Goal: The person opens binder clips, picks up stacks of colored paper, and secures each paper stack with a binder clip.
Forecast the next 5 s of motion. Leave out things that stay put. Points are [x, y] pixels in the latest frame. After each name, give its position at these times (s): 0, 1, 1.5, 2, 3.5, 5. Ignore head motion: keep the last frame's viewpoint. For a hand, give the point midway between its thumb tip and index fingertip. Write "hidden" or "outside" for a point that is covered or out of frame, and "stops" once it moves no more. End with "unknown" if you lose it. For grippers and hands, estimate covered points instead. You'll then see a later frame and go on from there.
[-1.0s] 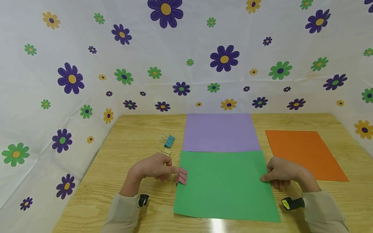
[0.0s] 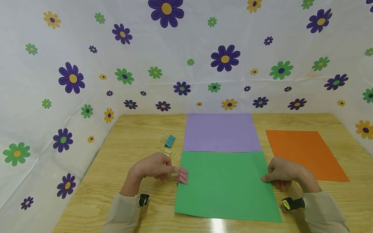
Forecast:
left hand: [168, 169] [167, 168] [166, 165] [164, 153] [166, 144] [166, 145]
right hand: [257, 178] [256, 179] [256, 178] [248, 156] [241, 144] [241, 136]

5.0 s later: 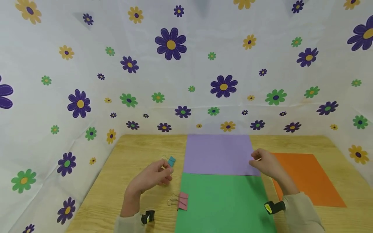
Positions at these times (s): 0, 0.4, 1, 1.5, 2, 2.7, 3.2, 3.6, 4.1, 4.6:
left hand: [167, 166] [167, 167] [168, 169] [168, 170] [168, 171] [166, 170] [162, 165] [156, 162] [152, 166] [152, 170]
right hand: [240, 157] [239, 150] [230, 146] [224, 151] stops

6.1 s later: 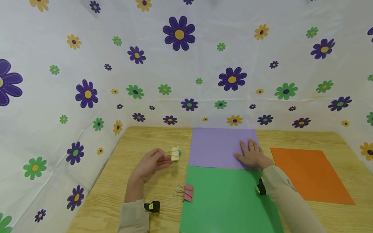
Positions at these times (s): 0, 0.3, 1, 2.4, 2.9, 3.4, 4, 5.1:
yellow binder clip: [174, 153] [169, 147] [169, 143] stops
left hand: [160, 153] [157, 147] [157, 146] [157, 145] stops
right hand: [229, 145] [229, 145] [229, 147] [236, 148] [237, 148] stops

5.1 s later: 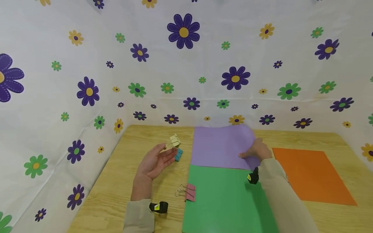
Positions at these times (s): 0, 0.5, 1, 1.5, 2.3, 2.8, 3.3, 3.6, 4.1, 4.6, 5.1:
purple paper stack: [226, 147] [227, 148] [229, 148] [230, 147] [230, 147] [230, 147] [230, 148] [231, 147] [232, 145] [233, 143] [232, 145]
yellow binder clip: [174, 141] [173, 141] [168, 141] [166, 140] [167, 140] [167, 141] [167, 141] [167, 142] [167, 143] stops
left hand: [162, 143] [160, 143] [156, 144] [154, 144] [154, 144] [154, 144] [155, 144] [155, 145] [156, 147] stops
right hand: [241, 147] [243, 147] [248, 148] [251, 147] [250, 148] [250, 148] [250, 146] [251, 145] [251, 144] [252, 141] [251, 147]

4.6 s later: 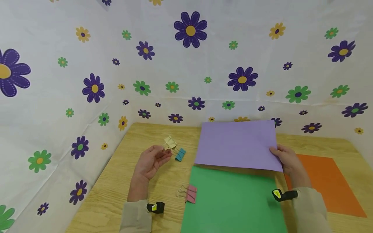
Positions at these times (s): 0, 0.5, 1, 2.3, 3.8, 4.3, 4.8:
yellow binder clip: [170, 142] [173, 144] [174, 145] [178, 146] [176, 145] [179, 144] [183, 146]
left hand: [159, 146] [161, 146] [165, 147] [165, 145] [165, 142] [167, 142] [171, 144]
right hand: [258, 144] [256, 150] [266, 149] [271, 144] [269, 146] stops

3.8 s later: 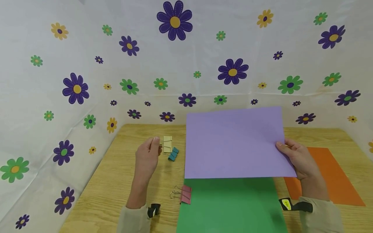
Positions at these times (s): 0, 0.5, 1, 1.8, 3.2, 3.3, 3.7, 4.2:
purple paper stack: [237, 144] [234, 144] [234, 145] [232, 146] [226, 147] stops
yellow binder clip: [167, 144] [170, 143] [174, 145] [177, 146] [179, 146] stops
left hand: [155, 142] [157, 142] [161, 143] [164, 145] [166, 144] stops
right hand: [263, 140] [261, 140] [261, 140] [260, 140] [253, 141] [253, 141] stops

